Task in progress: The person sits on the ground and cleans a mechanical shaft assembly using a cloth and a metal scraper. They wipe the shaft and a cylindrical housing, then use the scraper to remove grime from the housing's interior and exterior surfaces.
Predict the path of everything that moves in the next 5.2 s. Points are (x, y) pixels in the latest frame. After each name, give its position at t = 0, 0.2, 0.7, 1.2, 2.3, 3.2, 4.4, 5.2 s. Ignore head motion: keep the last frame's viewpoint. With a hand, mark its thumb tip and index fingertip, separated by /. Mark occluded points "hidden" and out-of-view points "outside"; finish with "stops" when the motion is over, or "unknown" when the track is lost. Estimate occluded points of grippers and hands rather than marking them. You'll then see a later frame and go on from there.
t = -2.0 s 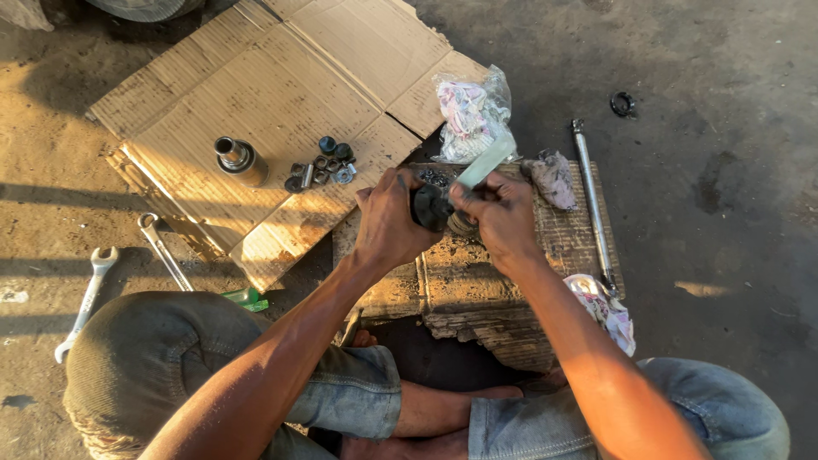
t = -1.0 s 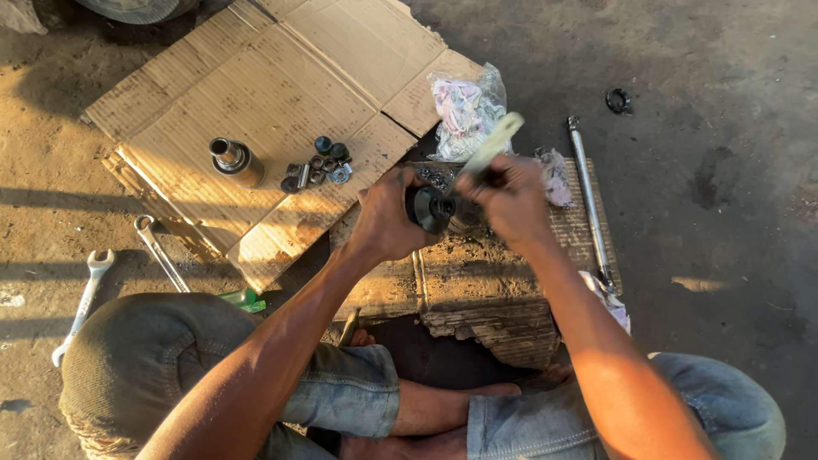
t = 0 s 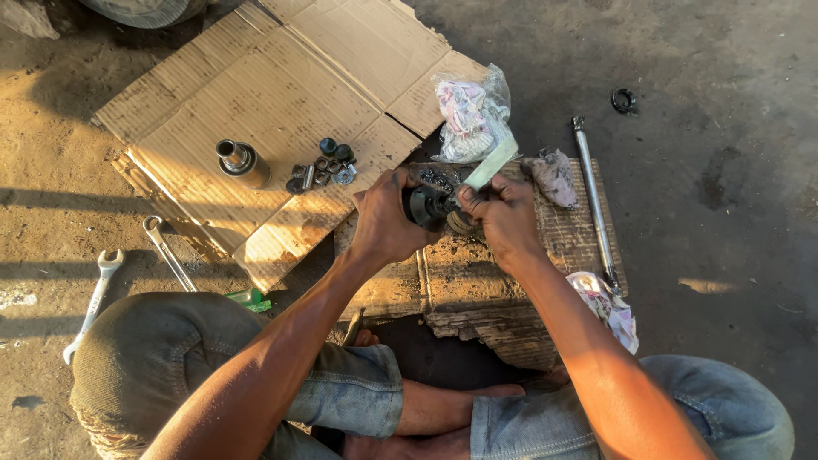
flat metal scraper blade: (486, 170) (498, 158) (471, 163) (466, 165) (462, 166) (472, 166) (453, 188) (490, 155)
left hand: (441, 232)/(419, 191) (418, 214)/(426, 197) (414, 208)/(431, 193) (411, 215)/(432, 195) (405, 217)/(421, 192) (403, 221)/(427, 197) (431, 244)/(417, 229) (433, 247)/(428, 202)
right hand: (465, 191)/(462, 190) (471, 184)/(469, 182) (453, 193)/(455, 195) (458, 196)/(454, 189) (451, 199)/(449, 192) (452, 196)/(458, 199) (450, 211)/(448, 204) (466, 189)/(465, 188)

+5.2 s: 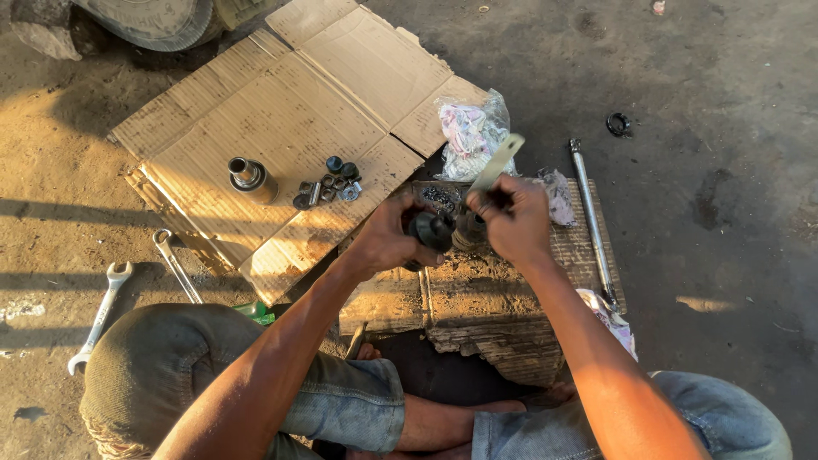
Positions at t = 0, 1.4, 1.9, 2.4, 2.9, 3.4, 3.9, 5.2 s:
black ribbed cylindrical housing: (431, 231) (435, 222) (443, 224) (428, 221) (431, 225) (431, 245) (422, 248) (422, 222)
flat metal scraper blade: (493, 170) (506, 162) (469, 181) (506, 164) (476, 177) (471, 175) (458, 174) (497, 165)
left hand: (438, 259)/(433, 215) (415, 226)/(435, 203) (416, 228)/(440, 206) (437, 247)/(426, 198) (448, 256)/(435, 204) (442, 261)/(442, 224) (430, 256)/(425, 212) (424, 224)/(430, 196)
right hand: (471, 203)/(470, 202) (476, 191)/(473, 188) (458, 208)/(454, 207) (475, 194)/(475, 197) (460, 205)/(464, 209) (457, 205)/(459, 204) (448, 202)/(452, 209) (470, 194)/(469, 190)

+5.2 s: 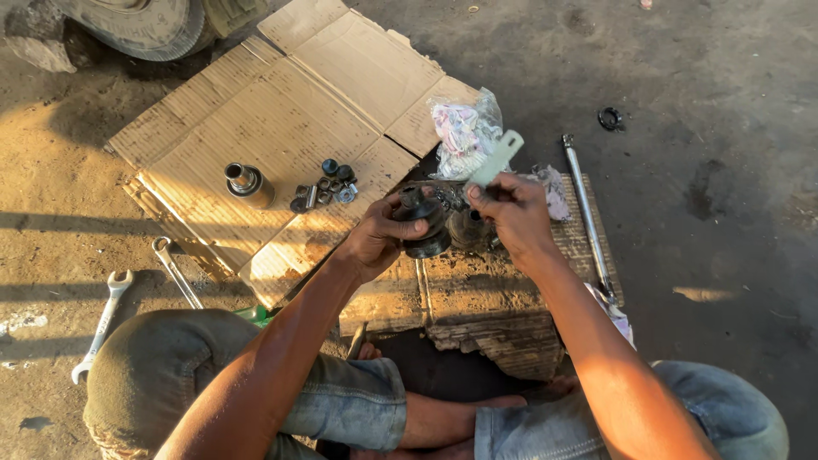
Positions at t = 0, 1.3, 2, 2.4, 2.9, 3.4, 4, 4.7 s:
black ribbed cylindrical housing: (422, 222) (364, 178) (373, 183) (377, 188) (380, 189) (426, 210) (425, 204) (419, 199)
flat metal scraper blade: (493, 164) hidden (435, 271) (442, 259) (469, 292) (514, 197) (495, 191) (484, 192)
left hand: (423, 224)/(429, 196) (370, 156)/(379, 164) (377, 163)/(384, 171) (383, 168)/(387, 179) (389, 173)/(390, 179) (417, 194)/(428, 203) (420, 196)/(427, 188) (411, 185)/(419, 192)
right hand: (468, 193)/(467, 189) (457, 232)/(447, 215) (457, 318)/(430, 282) (443, 259)/(447, 258) (467, 285)/(480, 285) (513, 189)/(510, 187) (481, 194)/(480, 196) (470, 195)/(467, 195)

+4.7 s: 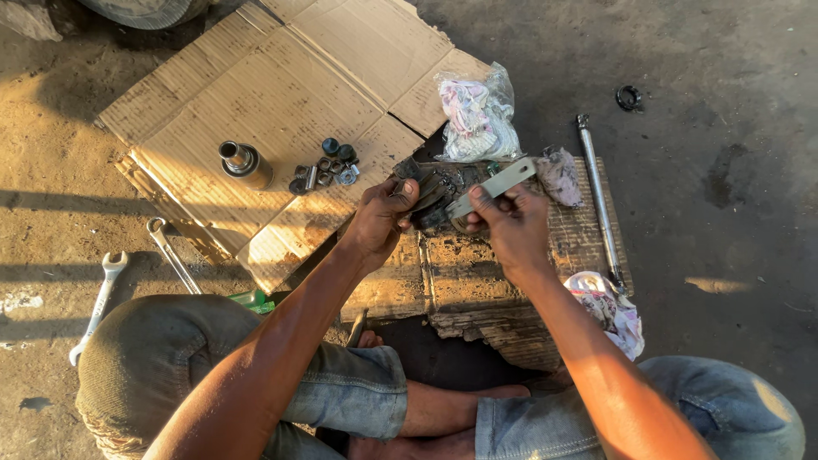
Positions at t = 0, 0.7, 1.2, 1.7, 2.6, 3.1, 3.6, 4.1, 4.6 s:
black ribbed cylindrical housing: (423, 194) (441, 200) (445, 204) (438, 199) (436, 204) (440, 210) (434, 208) (432, 206) (430, 201)
left hand: (415, 180)/(424, 186) (450, 208)/(439, 178) (452, 215)/(445, 178) (450, 208)/(432, 178) (459, 210)/(426, 185) (446, 231)/(444, 196) (447, 223)/(442, 190) (451, 219)/(437, 190) (451, 214)/(427, 180)
right hand: (477, 191)/(474, 190) (489, 186)/(487, 190) (482, 193)/(481, 197) (474, 200)/(471, 201) (474, 199)/(474, 202) (477, 196)/(474, 198) (472, 196)/(471, 203) stops

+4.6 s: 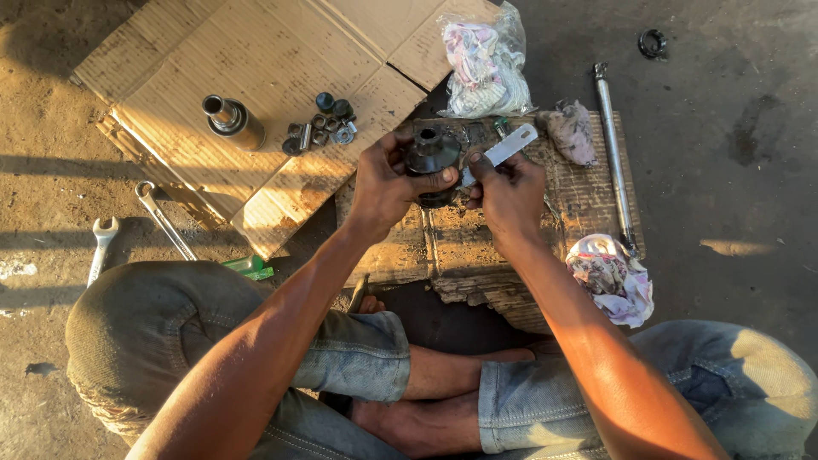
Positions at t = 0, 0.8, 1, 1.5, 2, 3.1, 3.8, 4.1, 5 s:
left hand: (454, 180)/(429, 143) (455, 173)/(425, 148) (456, 170)/(420, 153) (456, 194)/(450, 160) (454, 176)/(448, 147) (458, 167)/(437, 142) (458, 165)/(432, 145) (454, 164)/(429, 150) (440, 150)/(430, 149)

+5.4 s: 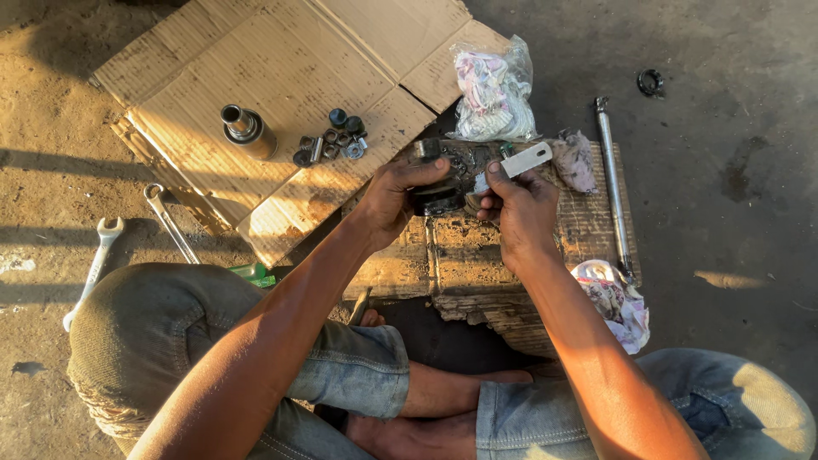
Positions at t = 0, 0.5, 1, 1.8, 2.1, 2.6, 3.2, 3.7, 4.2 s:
flat metal scraper blade: (513, 166) (514, 174) (529, 170) (517, 173) (522, 178) (519, 177) (510, 183) (492, 188) (505, 185)
left hand: (441, 160)/(451, 169) (436, 156)/(455, 175) (439, 154)/(453, 182) (447, 167)/(444, 187) (436, 163)/(444, 174) (440, 164)/(452, 179) (458, 187)/(444, 164) (465, 189)/(425, 164) (465, 185)/(417, 173)
right hand: (492, 166)/(490, 179) (488, 173)/(485, 180) (501, 170)/(498, 176) (495, 176)/(501, 170) (515, 174)/(514, 171) (503, 177)/(505, 171) (495, 180)/(495, 179) (479, 182)/(481, 181) (487, 176)/(489, 176)

